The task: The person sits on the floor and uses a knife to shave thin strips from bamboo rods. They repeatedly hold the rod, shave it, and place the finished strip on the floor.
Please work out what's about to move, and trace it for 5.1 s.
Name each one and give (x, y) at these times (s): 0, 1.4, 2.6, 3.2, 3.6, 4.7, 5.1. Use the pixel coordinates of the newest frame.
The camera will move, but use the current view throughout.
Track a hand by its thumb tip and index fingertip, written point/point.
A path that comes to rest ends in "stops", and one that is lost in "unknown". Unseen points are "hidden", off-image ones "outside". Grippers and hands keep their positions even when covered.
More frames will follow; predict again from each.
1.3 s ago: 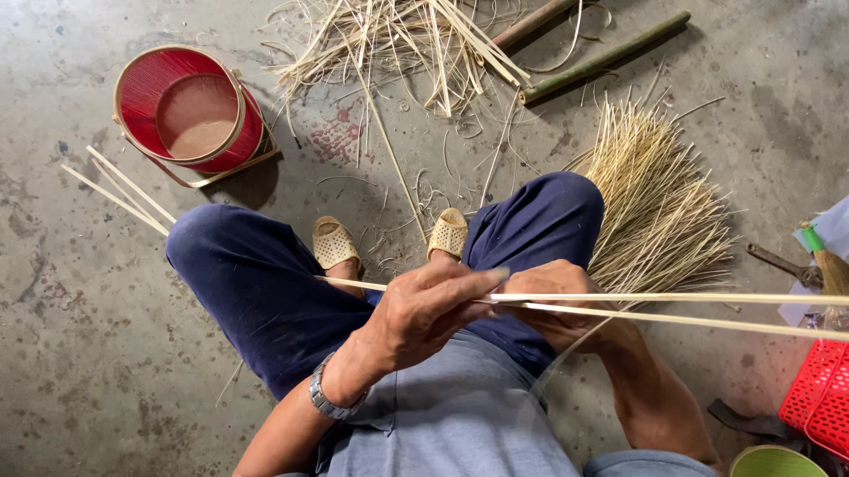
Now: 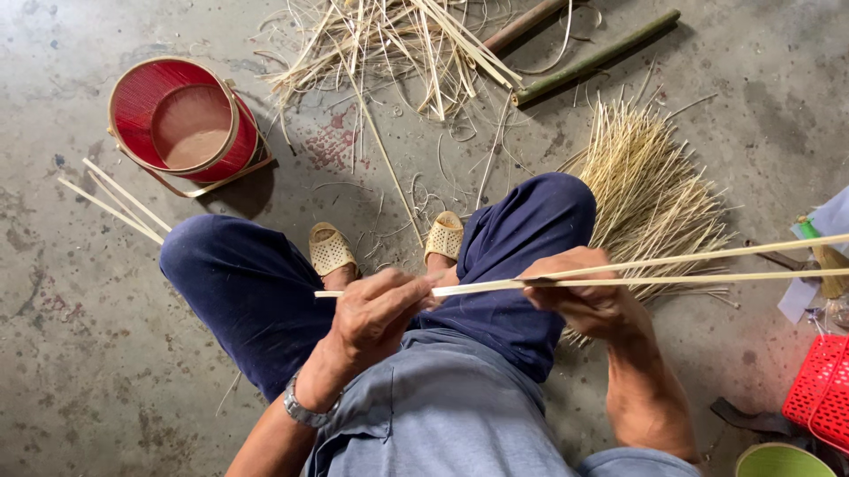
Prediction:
knife with dark blade and wooden handle: (544, 282) (479, 278) (441, 295) (502, 260) (475, 264) (443, 219) (472, 223)
long thin bamboo strip: (570, 280) (625, 254) (581, 167) (425, 150) (430, 126) (384, 108) (425, 117)
long thin bamboo strip: hidden hidden hidden (418, 150) (373, 122) (418, 140) (418, 140)
left hand: (433, 303)/(435, 282) (457, 296)/(465, 266) (497, 254)/(507, 252) (433, 162)/(437, 164) (402, 174)/(403, 161) (398, 125)/(370, 23) outside
right hand: (531, 299)/(526, 282) (472, 299)/(474, 294) (460, 309)/(451, 297) (467, 249)/(461, 245) (434, 245)/(439, 247) (405, 209)/(404, 207) (440, 216)/(436, 211)

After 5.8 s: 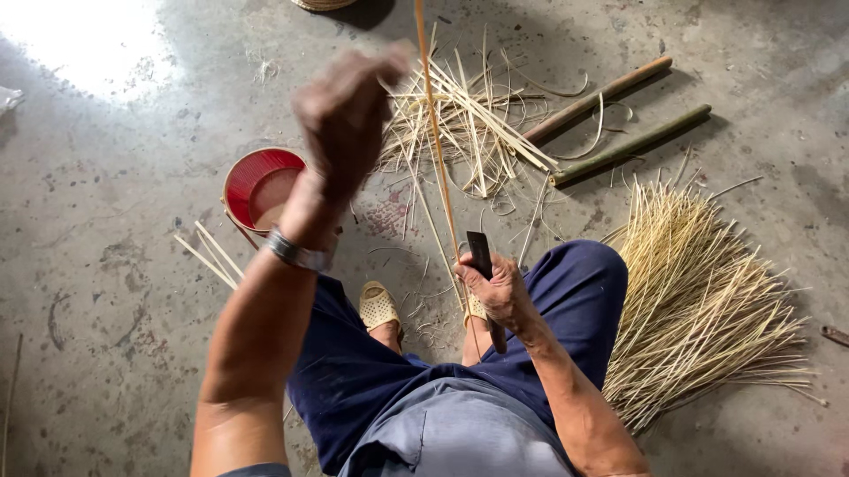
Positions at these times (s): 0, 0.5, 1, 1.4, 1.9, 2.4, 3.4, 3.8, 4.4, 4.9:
knife with dark blade and wooden handle: (487, 282) (481, 272) (500, 301) (530, 302) (503, 337) (501, 337) (491, 389) (494, 382) (498, 376) (513, 347)
long thin bamboo strip: (440, 172) (445, 160) (447, 153) (439, 285) (421, 294) (420, 293) (402, 295) (404, 296) (395, 303) (414, 309)
left hand: (390, 67)/(398, 76) (339, 25)/(330, 18) (442, 191)/(441, 163) (471, 309)/(471, 285) (479, 341)/(482, 313) (481, 343)/(484, 314) (472, 369)/(469, 344) (472, 366)/(472, 344) (474, 359)/(474, 339) (464, 357)/(474, 301)
right hand: (454, 268)/(453, 262) (449, 259)/(451, 251) (487, 254)/(468, 259) (514, 313)/(503, 301) (502, 351)/(488, 331) (501, 352)/(489, 333) (502, 394)/(488, 362) (498, 380)/(490, 363) (509, 378)/(501, 360) (509, 356)/(501, 340)

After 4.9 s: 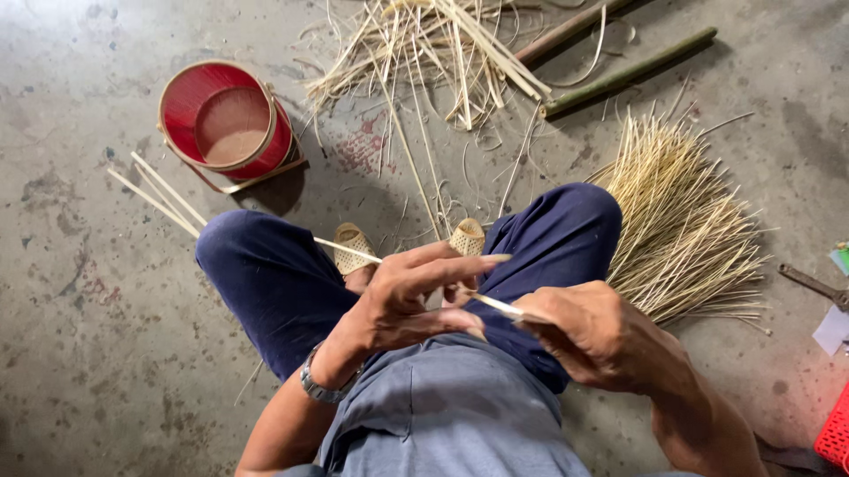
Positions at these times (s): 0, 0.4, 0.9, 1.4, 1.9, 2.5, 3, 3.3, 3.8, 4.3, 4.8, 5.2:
knife with dark blade and wooden handle: (533, 321) (522, 307) (559, 287) (528, 280) (525, 275) (531, 252) (516, 250) (513, 249) (541, 244) (492, 257) (524, 246) (487, 257)
long thin bamboo strip: (418, 276) (454, 286) (486, 274) (509, 276) (566, 277) (608, 249) (639, 235) (646, 238) (661, 224) (667, 222) (661, 210) (665, 210)
left hand: (476, 330)/(491, 268) (494, 310)/(498, 283) (476, 286)/(479, 263) (505, 290)/(513, 260) (490, 283)/(493, 264) (478, 273)/(480, 255) (478, 276)/(478, 240) (469, 268)/(469, 254) (462, 267)/(464, 244) (484, 265)/(476, 260) (455, 266)/(455, 254) (475, 266)/(473, 255)
right hand: (527, 330)/(520, 312) (511, 320)/(506, 306) (557, 299)/(548, 283) (524, 296)/(512, 281) (527, 291)/(516, 271) (536, 267)/(521, 260) (517, 268)/(504, 263) (517, 269)/(511, 269) (535, 261)/(522, 252) (497, 273)/(485, 272) (521, 263)/(507, 253) (492, 278)/(473, 266)

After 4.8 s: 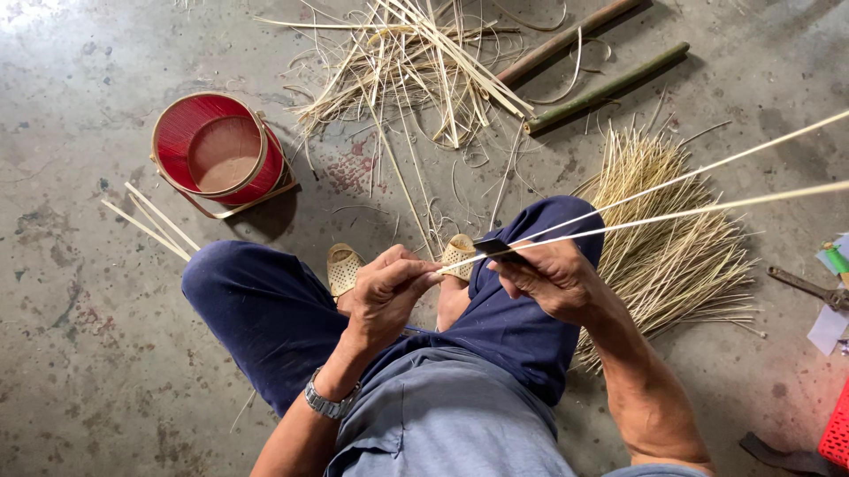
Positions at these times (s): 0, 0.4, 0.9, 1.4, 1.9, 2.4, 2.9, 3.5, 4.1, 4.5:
knife with dark blade and wooden handle: (504, 256) (471, 268) (476, 267) (469, 265) (481, 255) (474, 254) (459, 264) (454, 291) (511, 280) (518, 287)
long thin bamboo strip: (630, 215) (634, 215) (634, 222) (633, 189) (633, 169) (634, 153) (631, 140) (579, 151) (447, 164) (450, 163)
left hand: (440, 278)/(439, 266) (458, 277)/(456, 266) (447, 282)/(445, 273) (458, 274)/(459, 264) (446, 277)/(443, 272) (446, 272)/(443, 273) (450, 280)/(448, 261) (494, 252)/(502, 246) (458, 191)/(461, 185) (469, 197)/(472, 197)
right hand: (502, 273)/(489, 263) (476, 288)/(457, 278) (478, 284)/(467, 280) (473, 282)/(459, 282) (480, 272)/(469, 278) (473, 270)/(466, 277) (463, 281)/(458, 290) (460, 306)/(446, 310) (484, 263)/(474, 262) (483, 270)/(480, 272)

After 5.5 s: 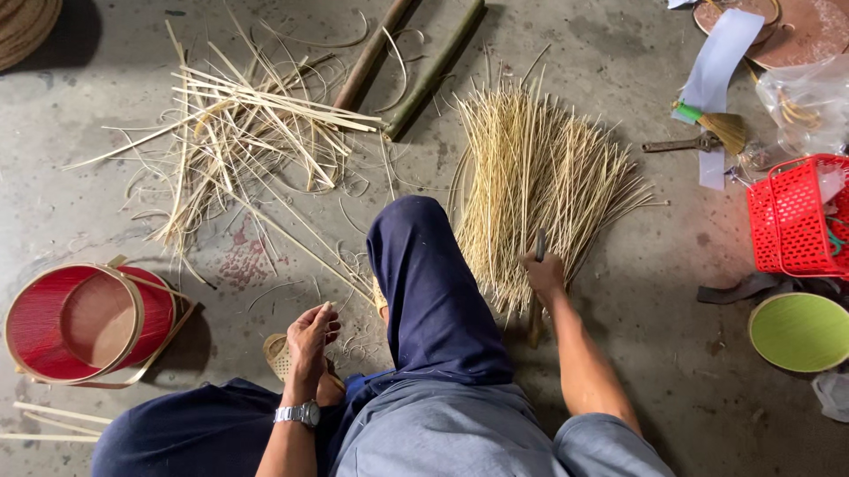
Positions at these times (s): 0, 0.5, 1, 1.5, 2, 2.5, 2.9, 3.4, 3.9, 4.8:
knife with dark blade and wooden handle: (537, 281) (530, 294) (449, 307) (394, 348) (370, 351) (372, 340) (388, 347) (399, 381) (484, 320) (524, 281)
long thin bamboo strip: (308, 228) (308, 228) (308, 228) (308, 228) (273, 247) (262, 237) (196, 306) outside (183, 443) (259, 416)
left hand: (327, 307)/(332, 307) (330, 308)/(336, 311) (349, 309)/(353, 312) (345, 302)/(341, 309) (346, 290)/(337, 300) (349, 299)/(349, 301) (304, 302)/(305, 300) (196, 375)/(198, 363) outside outside
right hand: (514, 245)/(524, 261) (502, 264)/(510, 275) (423, 270)/(409, 279) (360, 325)/(353, 335) (353, 350)/(342, 358) (353, 343)/(344, 344) (352, 343)/(343, 338) (363, 402)/(368, 398) (467, 353)/(467, 349) (495, 306)/(495, 302)

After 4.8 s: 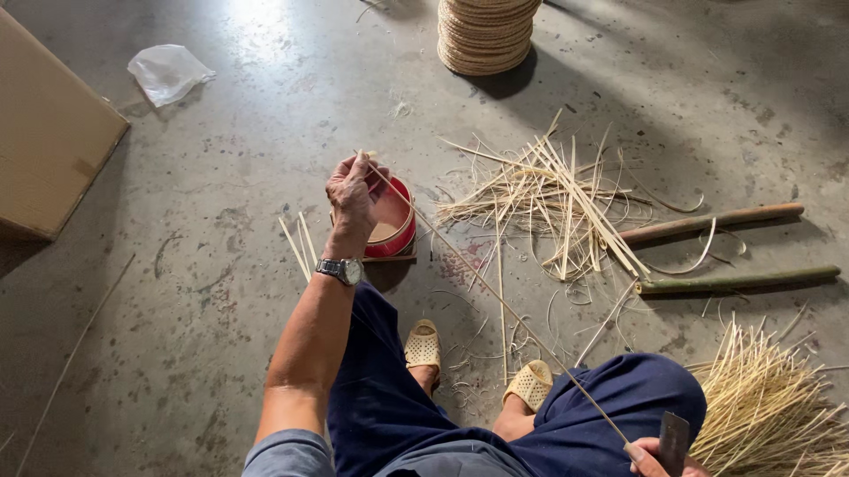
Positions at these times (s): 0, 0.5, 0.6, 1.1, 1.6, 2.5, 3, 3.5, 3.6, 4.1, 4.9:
knife with dark blade and wooden handle: (673, 448) (643, 458) (647, 466) (603, 413) (605, 424) (597, 444) (590, 464) (590, 462) (589, 464) (588, 460) (594, 420)
long thin bamboo strip: (494, 294) (541, 303) (572, 357) (530, 361) (512, 341) (507, 338) (508, 351) (510, 353) (509, 354) (508, 355) (528, 385)
left hand: (359, 152)/(364, 154) (534, 319)/(546, 299) (569, 370)/(580, 353) (583, 413)/(595, 388) (581, 416)/(591, 391) (575, 421)/(587, 399) (568, 436)/(577, 414) (573, 435)/(579, 414) (572, 434)/(577, 414) (568, 439)/(578, 415) (563, 409)/(575, 390)
right hand: (626, 436)/(626, 434) (654, 420)/(625, 406) (651, 423)/(624, 410) (605, 432)/(600, 406) (599, 433)/(595, 413) (596, 448)/(598, 420) (596, 464)/(595, 435) outside/(595, 442) outside/(595, 444) (597, 472)/(596, 436) (592, 440)/(595, 420)

